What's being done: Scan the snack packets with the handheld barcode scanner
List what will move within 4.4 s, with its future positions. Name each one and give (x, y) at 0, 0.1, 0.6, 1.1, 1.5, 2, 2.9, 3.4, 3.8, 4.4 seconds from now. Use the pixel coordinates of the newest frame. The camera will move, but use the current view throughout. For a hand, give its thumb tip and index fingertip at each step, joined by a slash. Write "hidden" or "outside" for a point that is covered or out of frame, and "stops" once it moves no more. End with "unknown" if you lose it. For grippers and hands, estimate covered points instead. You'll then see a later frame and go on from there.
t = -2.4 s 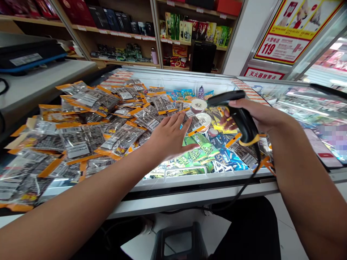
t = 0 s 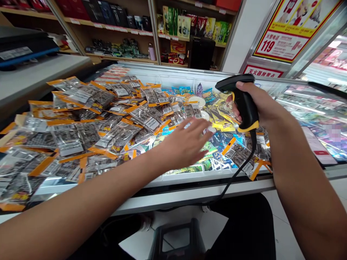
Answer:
black and yellow barcode scanner: (242, 99) (243, 97) (239, 114) (233, 120) (238, 106) (272, 76) (239, 109) (238, 122) (252, 108) (244, 118)
orange-edged clear snack packet: (242, 157) (243, 157) (204, 124) (204, 128) (189, 118) (197, 115) hidden hidden hidden hidden
orange-edged clear snack packet: hidden hidden hidden hidden hidden hidden (200, 113) (196, 114) (179, 102) hidden
left hand: (208, 153)/(212, 136) (220, 175)/(231, 163) (208, 163)/(208, 131) (210, 166)/(205, 133) (203, 148)/(191, 125) (228, 170)/(238, 160) (206, 129)/(204, 110) (208, 135)/(205, 114) (204, 128)/(191, 110) (212, 134)/(208, 118)
right hand: (235, 84)/(230, 101) (237, 82)/(230, 100) (225, 100)/(222, 116) (219, 109)/(221, 125) (227, 95)/(223, 113) (283, 51)/(256, 75) (232, 102)/(230, 114) (232, 116)/(234, 129) (241, 105)/(243, 108) (238, 111)/(238, 121)

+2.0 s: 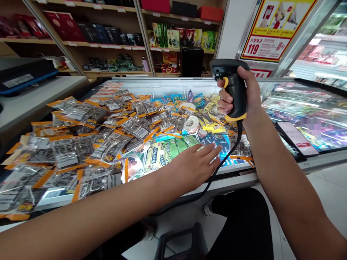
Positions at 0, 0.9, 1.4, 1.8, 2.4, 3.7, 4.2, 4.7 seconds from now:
black and yellow barcode scanner: (234, 85) (215, 114) (215, 126) (231, 111) (222, 121) (234, 110) (230, 113) (221, 127)
orange-edged clear snack packet: hidden (185, 120) (182, 121) (166, 112) hidden hidden hidden hidden
orange-edged clear snack packet: hidden hidden hidden hidden hidden (218, 135) (199, 126) (186, 123)
left hand: (210, 169)/(221, 160) (192, 133)/(190, 117) (193, 139)/(191, 120) (190, 133)/(179, 118) (197, 138)/(194, 123) (210, 152)/(218, 143) (207, 151)/(208, 133) (199, 144)/(195, 124)
right hand: (235, 66)/(222, 85) (207, 109)/(208, 119) (208, 121)/(213, 132) (220, 110)/(224, 112) (216, 115)/(218, 124) (229, 101)/(230, 110) (225, 105)/(222, 113) (212, 124)/(215, 132)

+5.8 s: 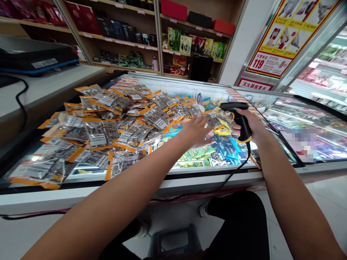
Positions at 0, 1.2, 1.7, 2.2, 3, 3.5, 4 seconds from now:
black and yellow barcode scanner: (239, 118) (263, 114) (264, 108) (261, 110) (252, 128) (260, 115) (288, 104)
orange-edged clear snack packet: (212, 121) (196, 112) hidden hidden hidden hidden hidden
orange-edged clear snack packet: hidden hidden (208, 121) (216, 122) (212, 127) (197, 118) (194, 121)
left hand: (217, 142)/(214, 128) (205, 127)/(199, 118) (218, 143)/(223, 133) (224, 130)/(221, 129) (208, 117)/(210, 122) (191, 106)/(191, 103) (246, 165)/(260, 159)
right hand: (237, 110)/(233, 119) (259, 106)/(260, 111) (267, 102)/(260, 109) (263, 103)/(255, 111) (253, 131)/(245, 137) (260, 109)/(251, 116) (302, 101)/(278, 107)

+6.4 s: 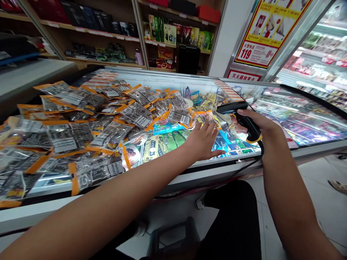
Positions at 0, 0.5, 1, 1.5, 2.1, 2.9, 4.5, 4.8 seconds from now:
black and yellow barcode scanner: (242, 118) (230, 120) (239, 110) (241, 112) (221, 93) (224, 102) (224, 102) (225, 106)
orange-edged clear snack packet: (207, 121) (205, 121) (201, 117) (174, 105) (165, 94) hidden hidden hidden
orange-edged clear snack packet: hidden hidden hidden hidden hidden (197, 115) (178, 110) (178, 110)
orange-edged clear snack packet: hidden hidden hidden hidden hidden hidden (209, 119) (196, 113)
left hand: (225, 153)/(219, 129) (225, 153)/(218, 130) (221, 146)/(214, 125) (188, 117)/(186, 111) (170, 110)/(175, 99) (207, 143)/(204, 124) (210, 140)/(212, 124) (207, 138)/(204, 122)
right hand: (237, 112)/(236, 122) (223, 115)/(226, 126) (233, 104)/(232, 112) (236, 105)/(236, 112) (225, 81)/(216, 93) (220, 96)/(217, 105) (224, 92)/(219, 104) (221, 95)/(217, 107)

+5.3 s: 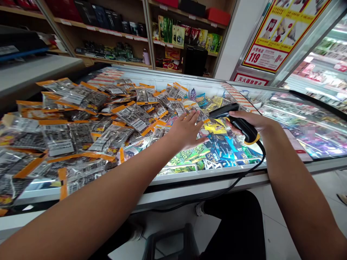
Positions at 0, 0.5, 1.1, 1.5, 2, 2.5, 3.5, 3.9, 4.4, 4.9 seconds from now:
black and yellow barcode scanner: (236, 121) (248, 105) (240, 106) (234, 114) (239, 120) (240, 120) (225, 117) stops
orange-edged clear snack packet: (196, 113) (181, 108) (180, 112) hidden hidden hidden hidden hidden hidden hidden
orange-edged clear snack packet: hidden hidden (218, 117) (209, 120) (201, 115) (201, 115) hidden hidden hidden hidden
pile of orange-edged snack packets: (85, 130) (85, 130) (85, 130) (85, 130) (85, 130) (85, 130) (85, 130) (85, 130) (68, 122) (60, 121)
left hand: (209, 140)/(204, 121) (202, 128)/(193, 111) (217, 147)/(217, 126) (214, 140)/(209, 122) (208, 138)/(205, 122) (207, 139)/(205, 123) (204, 131)/(200, 113) (32, 146)/(14, 116) (86, 169)/(67, 135) (71, 170)/(53, 141)
right hand: (230, 114)/(231, 126) (244, 98)/(241, 104) (240, 97)/(231, 108) (231, 106)/(223, 116) (233, 114)/(234, 125) (233, 114)/(233, 125) (226, 111)/(241, 108) (196, 100)/(196, 93) (140, 104)/(151, 92) (160, 90)/(163, 83)

